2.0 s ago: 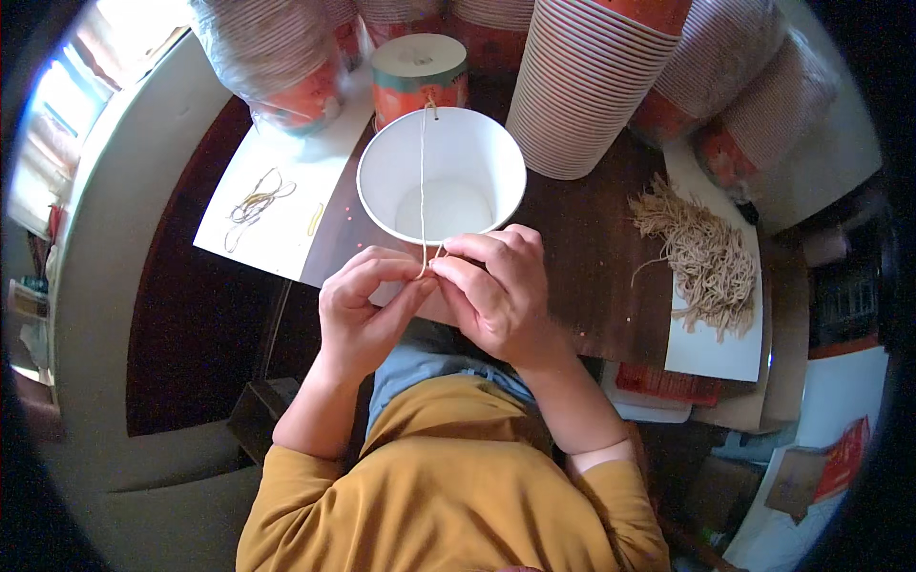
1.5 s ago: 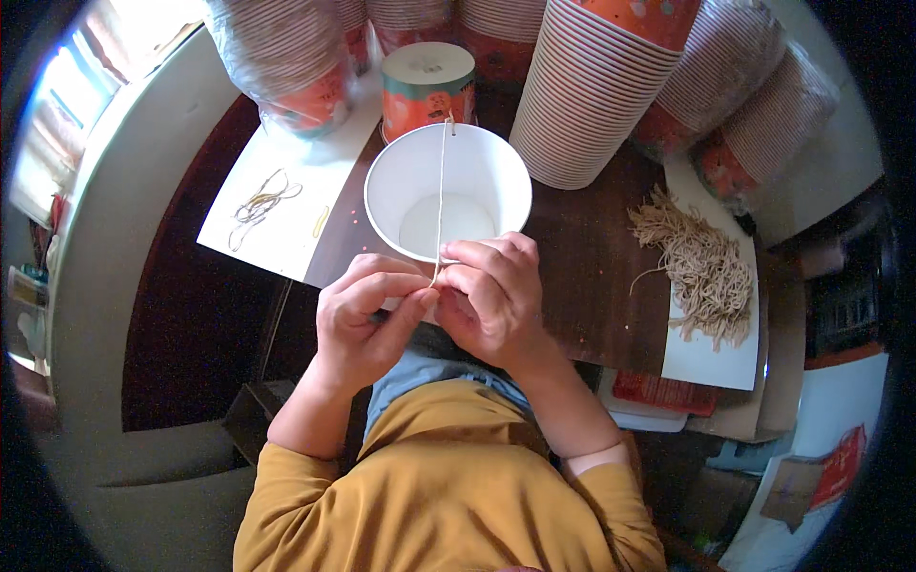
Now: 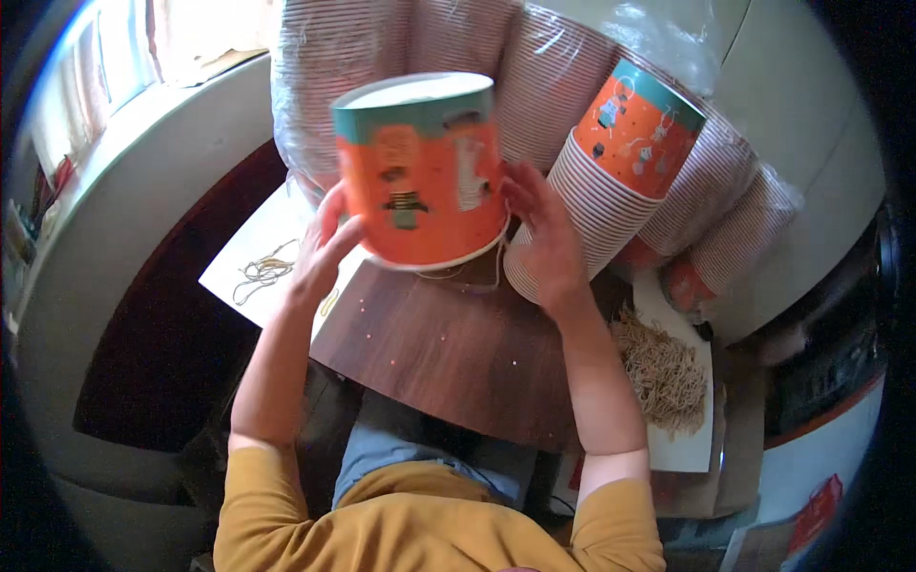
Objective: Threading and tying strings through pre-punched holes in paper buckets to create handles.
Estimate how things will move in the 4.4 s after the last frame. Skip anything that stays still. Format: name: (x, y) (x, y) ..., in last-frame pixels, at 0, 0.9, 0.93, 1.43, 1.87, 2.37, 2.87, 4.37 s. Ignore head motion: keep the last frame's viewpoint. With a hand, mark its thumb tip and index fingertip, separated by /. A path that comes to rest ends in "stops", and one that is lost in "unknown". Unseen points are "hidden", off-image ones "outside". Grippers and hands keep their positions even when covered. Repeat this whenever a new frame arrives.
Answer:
orange paper bucket with teal band: (421, 174) (445, 210) stops
orange paper bucket with teal band: (638, 129) (638, 129) (638, 129) (638, 129) (638, 129) (657, 83) (642, 304) (536, 340)
left hand: (361, 218)/(365, 181) (410, 251)/(378, 196) (413, 253)/(381, 199) (595, 530)/(654, 499) (659, 523)/(693, 500) (576, 310)/(578, 285) (612, 369)/(635, 294) (515, 428)/(533, 416)
right hand: (506, 235)/(522, 163) (526, 302)/(532, 288) (549, 310)/(555, 298) (675, 356)/(676, 354) (720, 163)/(722, 147) (713, 61)/(722, 57) (634, 388)/(643, 374) (556, 420)/(552, 397)

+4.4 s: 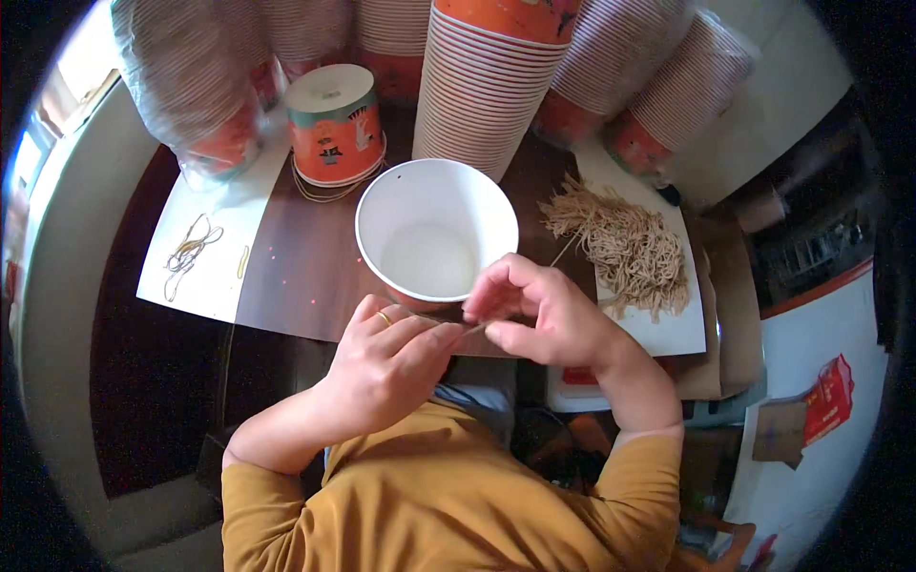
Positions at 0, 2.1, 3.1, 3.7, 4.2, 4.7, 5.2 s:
orange paper bucket with teal band: (437, 236) (469, 249) (474, 240) (453, 243) (466, 235) (467, 241) (463, 244)
beige twine string: (477, 327) (388, 270) (540, 235) (447, 254) (457, 292) (445, 324) (442, 315)
left hand: (441, 346)/(455, 329) (387, 292)/(389, 259) (390, 280)/(394, 263) (395, 288)/(389, 280) (412, 294)/(418, 297) (437, 317)/(439, 307) (421, 333)/(428, 319)
right hand: (488, 328)/(476, 301) (432, 255)/(432, 259) (416, 256)/(414, 263) (493, 252)/(499, 255) (473, 294)/(481, 288) (427, 345)/(438, 341) (425, 359)/(427, 350)

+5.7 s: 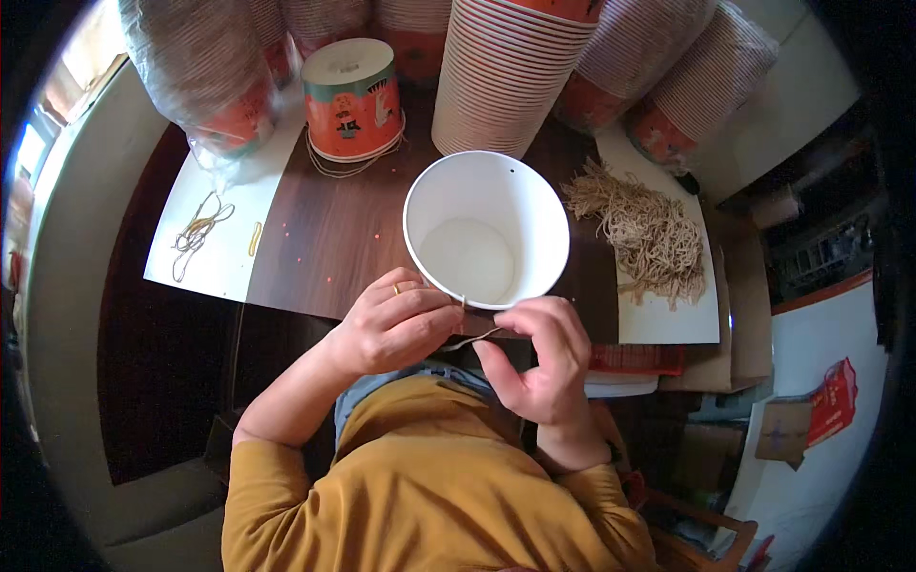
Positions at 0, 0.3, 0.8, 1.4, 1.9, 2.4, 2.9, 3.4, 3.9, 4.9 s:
orange paper bucket with teal band: (485, 230) (480, 219) (474, 213) (436, 208) (457, 189) (454, 186) (447, 182) (431, 174) (422, 174) (369, 169)
beige twine string: (475, 337) (458, 321) (460, 296) (435, 298) (446, 272) (429, 280) (423, 280) (399, 267) (393, 261) (385, 254)
left hand: (451, 325)/(460, 312) (454, 320)/(456, 308) (460, 318)/(468, 297) (413, 302)/(423, 286) (430, 274)/(438, 264) (416, 260)/(417, 257) (414, 267)/(416, 255) (399, 252)/(394, 245) (395, 251)/(390, 246) (377, 249)/(374, 244)
right hand: (472, 347)/(496, 324) (464, 318)/(470, 306) (466, 323)/(470, 319) (447, 304)/(448, 300) (467, 282)/(476, 265) (448, 272)/(448, 258) (439, 266)/(440, 247) (414, 260)/(396, 243) (422, 257)/(407, 245) (394, 243)/(378, 238)

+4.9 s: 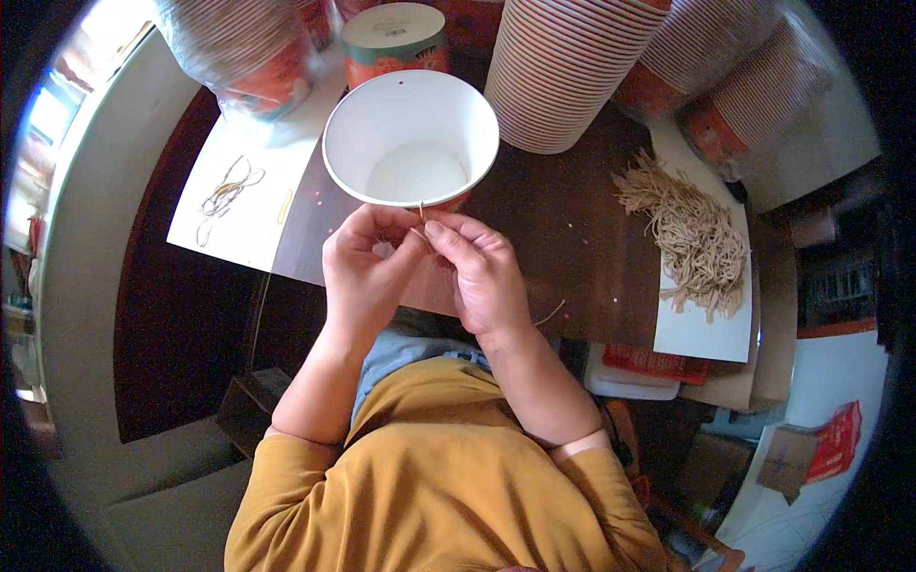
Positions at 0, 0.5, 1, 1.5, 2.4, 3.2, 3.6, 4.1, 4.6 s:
orange paper bucket with teal band: (411, 142) (397, 154) (407, 151) (410, 150) (397, 154) (468, 183) (502, 225) stops
beige twine string: (424, 235) (434, 280) (443, 281) (431, 231) (394, 262) (402, 213) (532, 203) (486, 116) (512, 168)
left hand: (414, 229)/(412, 222) (407, 245)/(409, 235) (420, 249)/(423, 230) (405, 243)/(411, 234) (399, 259)/(396, 243) (220, 223)/(231, 211) (441, 143)/(451, 104) (497, 132)/(497, 100) (461, 252)/(459, 231)
right hand: (434, 224)/(416, 217) (435, 226)/(423, 226) (443, 228)/(427, 224) (452, 211)/(433, 219) (407, 257)/(406, 234) (568, 225)/(558, 212) (605, 180)/(525, 69) (517, 139)/(474, 69) (488, 243)/(471, 240)

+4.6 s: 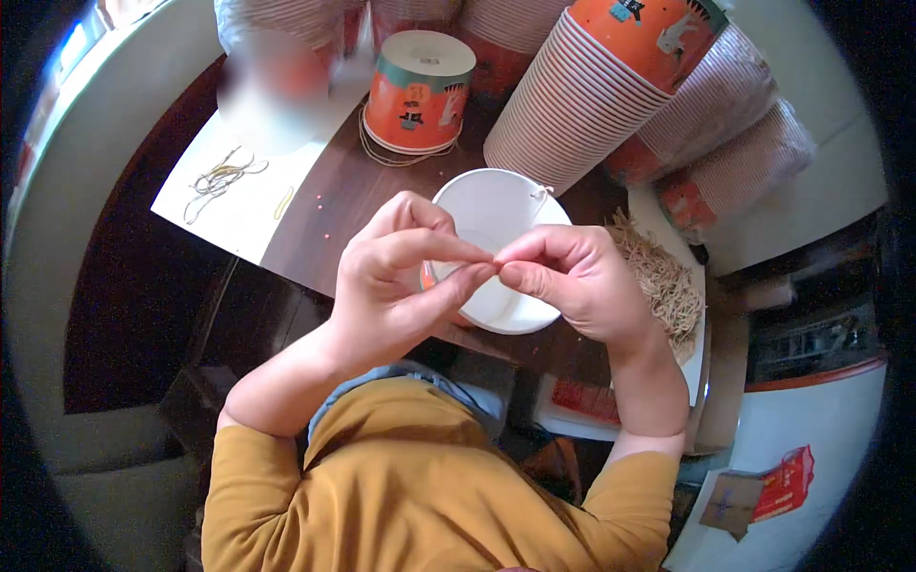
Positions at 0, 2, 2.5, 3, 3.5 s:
orange paper bucket with teal band: (498, 246) (503, 272) stops
beige twine string: (535, 212) (528, 250) stops
left hand: (479, 276)/(483, 257) (420, 352)/(440, 343) stops
right hand: (506, 271)/(488, 267) (488, 332)/(489, 332) (478, 339)/(479, 334) (483, 333)/(486, 331) (483, 334)/(484, 332)

